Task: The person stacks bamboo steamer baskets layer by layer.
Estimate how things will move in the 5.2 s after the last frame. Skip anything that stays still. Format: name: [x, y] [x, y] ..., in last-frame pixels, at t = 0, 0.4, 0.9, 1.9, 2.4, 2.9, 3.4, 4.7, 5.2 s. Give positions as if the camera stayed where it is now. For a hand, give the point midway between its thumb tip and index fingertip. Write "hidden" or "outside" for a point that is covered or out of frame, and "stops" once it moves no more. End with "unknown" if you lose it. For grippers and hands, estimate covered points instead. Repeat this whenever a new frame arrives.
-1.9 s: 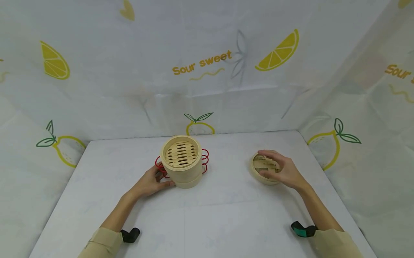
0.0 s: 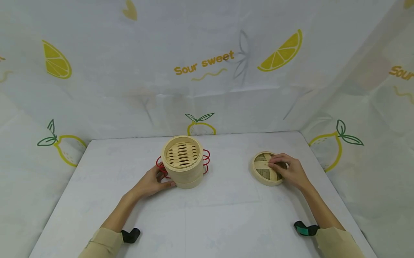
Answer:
round bamboo steamer lid: [268, 168] [268, 168] [265, 166] [258, 162] [253, 160] [249, 154] [242, 153] [226, 150] [217, 149]
right hand: [275, 166] [275, 166] [274, 165] [266, 160] [263, 157] [259, 153] [251, 151] [235, 148] [226, 146]

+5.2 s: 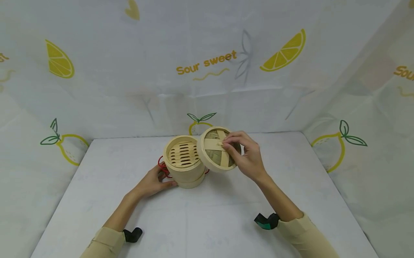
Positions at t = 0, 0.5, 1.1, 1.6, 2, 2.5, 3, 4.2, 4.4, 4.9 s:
round bamboo steamer lid: [219, 149] [210, 149] [201, 148] [196, 148] [191, 149] [184, 148] [182, 147] stops
right hand: [228, 146] [220, 146] [210, 146] [204, 145] [199, 146] [192, 145] [188, 144] [184, 144] [184, 143] [189, 143]

